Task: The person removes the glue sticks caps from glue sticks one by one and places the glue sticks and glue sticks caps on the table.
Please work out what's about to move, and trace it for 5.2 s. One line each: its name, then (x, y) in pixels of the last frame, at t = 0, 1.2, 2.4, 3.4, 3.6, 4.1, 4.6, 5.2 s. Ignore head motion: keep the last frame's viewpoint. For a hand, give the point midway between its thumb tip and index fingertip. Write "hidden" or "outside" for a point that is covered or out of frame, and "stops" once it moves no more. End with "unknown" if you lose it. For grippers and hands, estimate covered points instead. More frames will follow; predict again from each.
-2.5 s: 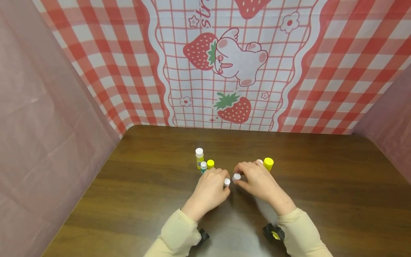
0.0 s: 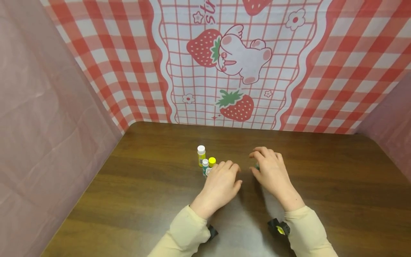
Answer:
green glue stick: (258, 166) (253, 167) (245, 164) (242, 167) stops
left hand: (243, 176) (257, 165) (249, 164) (244, 167) (244, 167) (245, 167) (250, 162) (259, 162)
right hand: (252, 164) (258, 159) (256, 160) (249, 168) (250, 171) (250, 172) (258, 162) (269, 159)

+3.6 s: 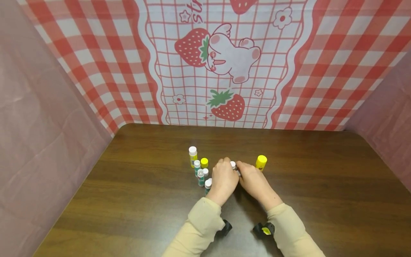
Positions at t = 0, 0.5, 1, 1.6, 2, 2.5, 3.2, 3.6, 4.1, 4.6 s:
yellow glue stick: (260, 167) (260, 167) (258, 168) (256, 170) (256, 168) (256, 168) (257, 169) (256, 170) (254, 174) (254, 175)
yellow glue stick cap: (262, 159) (262, 159) (262, 159) (261, 159) (263, 159) (263, 158) (263, 160) (268, 158) (270, 159) (261, 177)
left hand: (235, 167) (236, 167) (242, 162) (250, 161) (259, 167) (262, 168) (261, 170) (258, 171) (256, 175) (254, 177)
right hand: (242, 171) (241, 171) (249, 162) (260, 158) (260, 157) (260, 157) (261, 159) (266, 157) (267, 157) (261, 174)

